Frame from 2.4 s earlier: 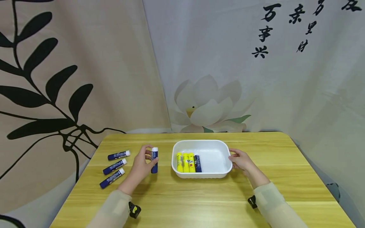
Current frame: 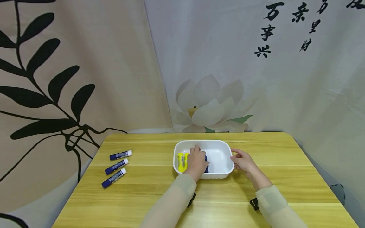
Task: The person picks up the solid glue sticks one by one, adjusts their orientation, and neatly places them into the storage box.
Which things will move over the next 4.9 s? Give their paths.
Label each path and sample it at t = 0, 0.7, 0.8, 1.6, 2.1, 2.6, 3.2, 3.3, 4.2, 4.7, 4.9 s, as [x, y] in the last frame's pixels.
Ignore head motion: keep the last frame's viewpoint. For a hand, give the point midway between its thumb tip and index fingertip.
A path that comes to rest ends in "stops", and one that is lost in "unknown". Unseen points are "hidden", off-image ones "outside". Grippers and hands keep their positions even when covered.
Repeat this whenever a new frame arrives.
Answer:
blue glue stick with white end: [114, 178] [114, 178] [114, 178] [114, 178] [115, 178] [116, 177] [122, 171] [126, 168] [151, 162] [163, 153] [170, 150]
left hand: [204, 158] [200, 152] [195, 151] [146, 159] [126, 170] [118, 173] [125, 165] [128, 164] [150, 156] [161, 147] [168, 144]

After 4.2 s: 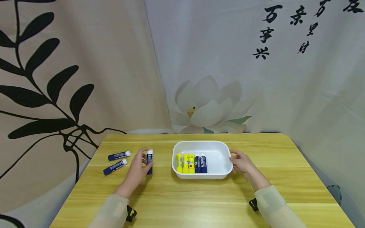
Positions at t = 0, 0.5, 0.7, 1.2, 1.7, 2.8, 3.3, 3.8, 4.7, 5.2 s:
blue glue stick with white end: [149, 162] [162, 153] [169, 150] [190, 152] [206, 156] [210, 164] stops
left hand: [149, 156] [160, 147] [167, 144] [188, 145] [204, 150] [208, 158] [184, 148] [143, 153] [117, 163] [116, 161]

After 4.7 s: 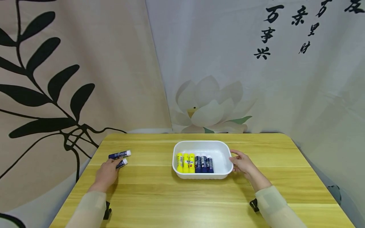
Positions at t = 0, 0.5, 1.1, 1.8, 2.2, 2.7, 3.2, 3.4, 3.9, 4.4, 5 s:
blue glue stick with white end: [117, 166] [119, 164] [139, 158] [171, 148] [185, 149] [203, 153] [218, 161] [218, 162] [217, 163] stops
left hand: [117, 163] [117, 161] [139, 154] [168, 145] [183, 144] [201, 148] [216, 156] [216, 157] [215, 162] [206, 153] [172, 147]

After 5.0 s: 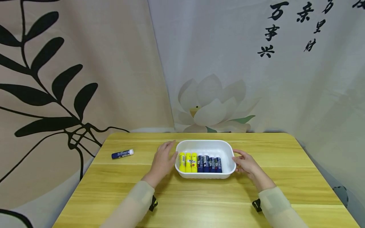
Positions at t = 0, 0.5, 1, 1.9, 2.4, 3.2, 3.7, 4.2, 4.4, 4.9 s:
blue glue stick with white end: [123, 154] [123, 154] [123, 154] [129, 155] [145, 152] [171, 146] [198, 151] [211, 155] [215, 156] [222, 159]
left hand: [175, 146] [146, 148] [129, 151] [129, 150] [144, 147] [168, 142] [195, 146] [209, 149] [212, 150] [219, 152]

